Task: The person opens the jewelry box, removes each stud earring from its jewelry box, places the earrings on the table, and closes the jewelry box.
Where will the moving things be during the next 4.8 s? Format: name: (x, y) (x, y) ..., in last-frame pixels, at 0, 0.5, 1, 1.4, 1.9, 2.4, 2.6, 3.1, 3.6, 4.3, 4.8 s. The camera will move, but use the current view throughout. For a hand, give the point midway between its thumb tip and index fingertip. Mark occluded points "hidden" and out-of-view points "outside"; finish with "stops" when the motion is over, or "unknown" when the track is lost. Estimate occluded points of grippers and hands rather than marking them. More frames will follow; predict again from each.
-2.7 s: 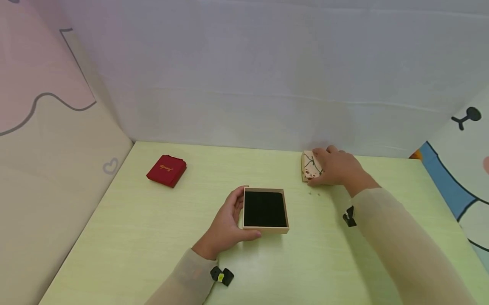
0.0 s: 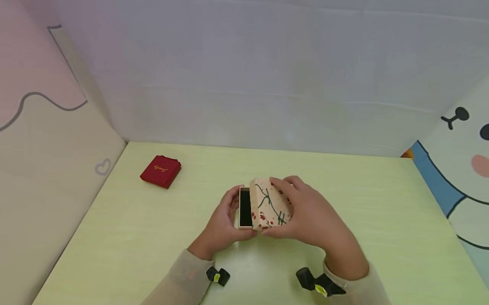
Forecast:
cream floral box lid: (271, 204) (267, 203) (263, 204) (262, 205) (262, 206) (261, 205) (260, 205) (261, 207) (261, 207) (262, 209) (258, 206)
right hand: (265, 205) (259, 205) (255, 206) (254, 208) (253, 209) (255, 208) (255, 206) (255, 206) (253, 207) (254, 208) (259, 207)

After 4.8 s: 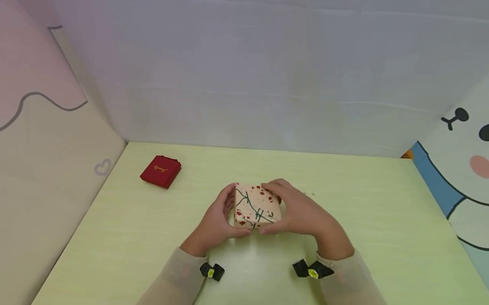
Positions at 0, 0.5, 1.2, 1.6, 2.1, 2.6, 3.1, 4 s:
cream floral box lid: (258, 206) (257, 207) (258, 207) (260, 207) (260, 207) (258, 207) (259, 204) (294, 185)
left hand: (243, 206) (242, 206) (244, 206) (245, 206) (244, 205) (244, 206) (245, 202) (280, 183)
right hand: (259, 207) (259, 208) (259, 207) (262, 208) (261, 207) (260, 207) (261, 205) (297, 187)

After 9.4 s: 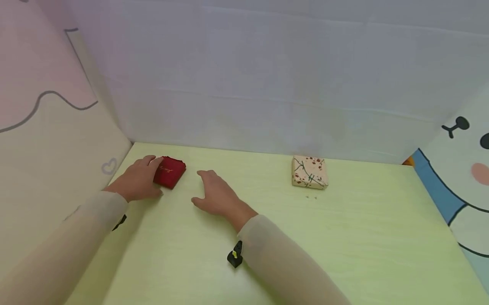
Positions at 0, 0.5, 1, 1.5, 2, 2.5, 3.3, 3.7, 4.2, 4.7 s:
red jewelry box lid with gold lettering: (167, 170) (169, 170) (171, 172) (175, 170) (185, 172) (192, 173) (233, 188) (251, 188) (261, 187) (258, 190)
left hand: (159, 175) (158, 169) (161, 171) (166, 171) (177, 175) (187, 177) (226, 190) (242, 189) (250, 189) (248, 192)
right hand: (195, 185) (183, 183) (184, 182) (179, 180) (189, 174) (197, 176) (235, 187) (251, 187) (261, 188) (257, 191)

